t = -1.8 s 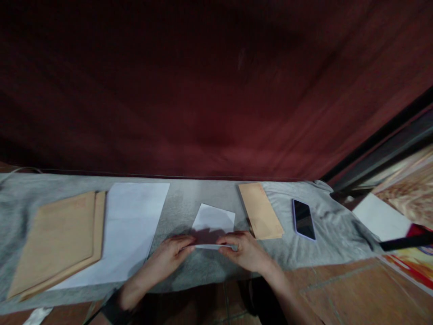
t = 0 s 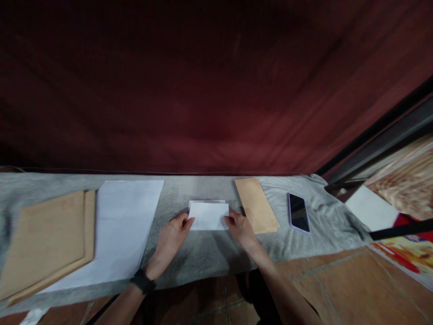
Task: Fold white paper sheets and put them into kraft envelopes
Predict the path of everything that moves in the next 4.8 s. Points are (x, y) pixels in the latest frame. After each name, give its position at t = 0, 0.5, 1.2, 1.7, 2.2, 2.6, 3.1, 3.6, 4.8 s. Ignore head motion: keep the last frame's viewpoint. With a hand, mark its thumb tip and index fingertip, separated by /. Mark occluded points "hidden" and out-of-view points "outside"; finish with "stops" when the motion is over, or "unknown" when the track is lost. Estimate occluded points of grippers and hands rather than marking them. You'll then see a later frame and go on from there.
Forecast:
folded white paper sheet: (208, 215) (208, 215) (209, 216) (209, 217) (209, 215) (207, 216) (206, 215) (212, 201) (204, 223)
left hand: (191, 219)/(188, 227) (191, 216)/(189, 215) (202, 224)/(208, 210) (201, 223)/(203, 207) (194, 222)/(192, 206) (193, 221)/(192, 206) (192, 221)/(187, 205) (186, 206)/(190, 198) (185, 215)/(191, 197)
right hand: (226, 218)/(226, 223) (225, 215)/(229, 216) (222, 213)/(221, 203) (208, 221)/(209, 207) (222, 219)/(225, 205) (203, 225)/(208, 208) (208, 224)/(221, 206) (217, 212)/(211, 204) (199, 226)/(200, 210)

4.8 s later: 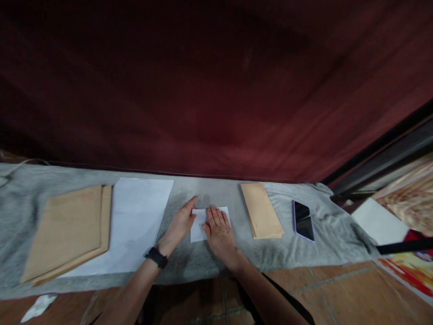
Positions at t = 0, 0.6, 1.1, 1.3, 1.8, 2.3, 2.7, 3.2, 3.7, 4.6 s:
folded white paper sheet: (210, 224) (210, 223) (213, 223) (212, 224) (210, 224) (210, 224) (211, 219) (208, 223) (200, 227) (201, 223)
left hand: (193, 215)/(198, 198) (215, 233)/(208, 214) (203, 232)/(198, 215) (204, 232)/(198, 214) (199, 233)/(197, 216) (194, 229)/(192, 212) (196, 219)/(191, 206) (200, 219)/(197, 211) (192, 212)/(191, 202) (209, 231)/(207, 215)
right hand: (205, 226)/(207, 211) (217, 225)/(216, 210) (227, 224)/(228, 210) (227, 222)/(229, 207) (216, 231)/(216, 215) (216, 234)/(220, 215) (217, 230)/(209, 217) (214, 219)/(212, 217) (215, 225)/(214, 226) (221, 223)/(219, 223)

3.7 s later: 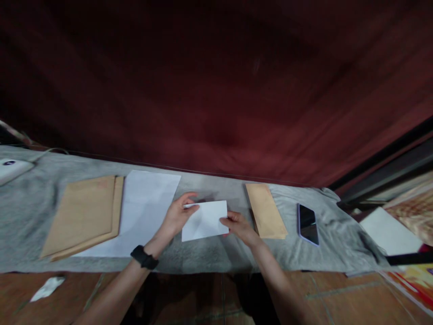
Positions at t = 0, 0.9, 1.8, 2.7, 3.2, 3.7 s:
left hand: (198, 206)/(196, 196) (213, 226)/(211, 210) (202, 224)/(199, 208) (202, 224)/(194, 207) (198, 222)/(200, 205) (219, 237)/(218, 219)
right hand: (219, 219)/(218, 221) (225, 219)/(223, 219) (212, 225)/(215, 210) (217, 226)/(221, 210) (224, 227)/(225, 213) (227, 222)/(225, 216)

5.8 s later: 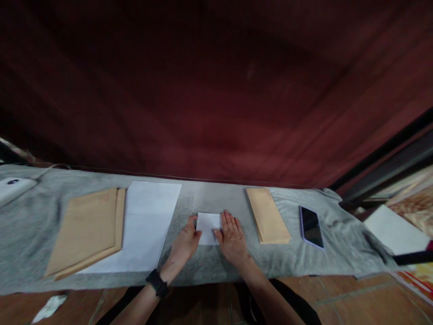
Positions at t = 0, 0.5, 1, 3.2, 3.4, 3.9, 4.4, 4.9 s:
folded white paper sheet: (214, 228) (216, 228) (219, 229) (218, 228) (226, 218) (217, 225) (214, 221) (228, 249)
left hand: (197, 233)/(198, 220) (225, 238)/(219, 219) (214, 234)/(205, 216) (206, 227)/(205, 215) (204, 220)/(208, 213) (207, 232)/(206, 223) (198, 221)/(194, 226) (218, 252)/(221, 249)
right hand: (217, 231)/(222, 215) (224, 232)/(225, 216) (231, 233)/(232, 218) (212, 244)/(216, 221) unknown

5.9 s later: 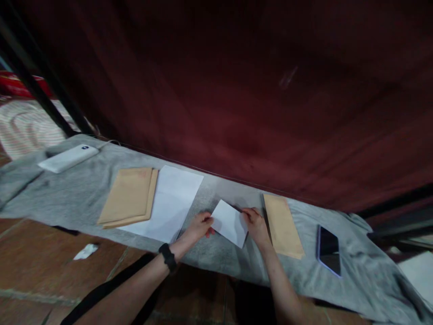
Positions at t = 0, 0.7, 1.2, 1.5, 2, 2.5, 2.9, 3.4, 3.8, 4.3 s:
folded white paper sheet: (230, 223) (228, 227) (226, 228) (227, 228) (237, 234) (242, 234) (249, 233) stops
kraft envelope: (128, 194) (128, 194) (128, 194) (128, 194) (128, 193) (172, 194) (209, 195) (212, 204) (211, 214) (214, 220)
left hand: (217, 220)/(213, 225) (226, 227)/(226, 216) (225, 231)/(220, 212) (217, 225)/(215, 209) (129, 203)/(102, 198) unknown
right hand: (243, 214)/(239, 210) (220, 231)/(220, 216) (231, 233)/(235, 219) (231, 234)/(238, 219) (226, 234)/(238, 219) (231, 225)/(237, 216) (227, 215)/(224, 212) (235, 213)/(231, 211) (238, 216)/(233, 214) (237, 221)/(237, 220)

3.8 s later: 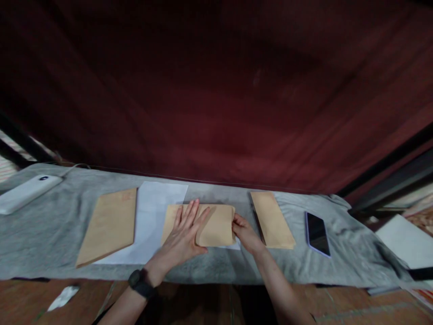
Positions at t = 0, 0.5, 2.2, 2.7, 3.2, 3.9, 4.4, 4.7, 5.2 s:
folded white paper sheet: (225, 247) (225, 247) (225, 247) (225, 247) (225, 247) (227, 230) (226, 230) (245, 210) (250, 208)
kraft envelope: (200, 225) (205, 230) (214, 248) (213, 247) (205, 234) (183, 225) (179, 223) (180, 223) (184, 224)
left hand: (208, 248)/(208, 210) (208, 250)/(212, 212) (206, 263)/(219, 228) (206, 263)/(222, 232) (203, 247)/(214, 220) (182, 238)/(189, 208) (179, 237)/(185, 207) (180, 237)/(185, 206) (183, 240)/(189, 207)

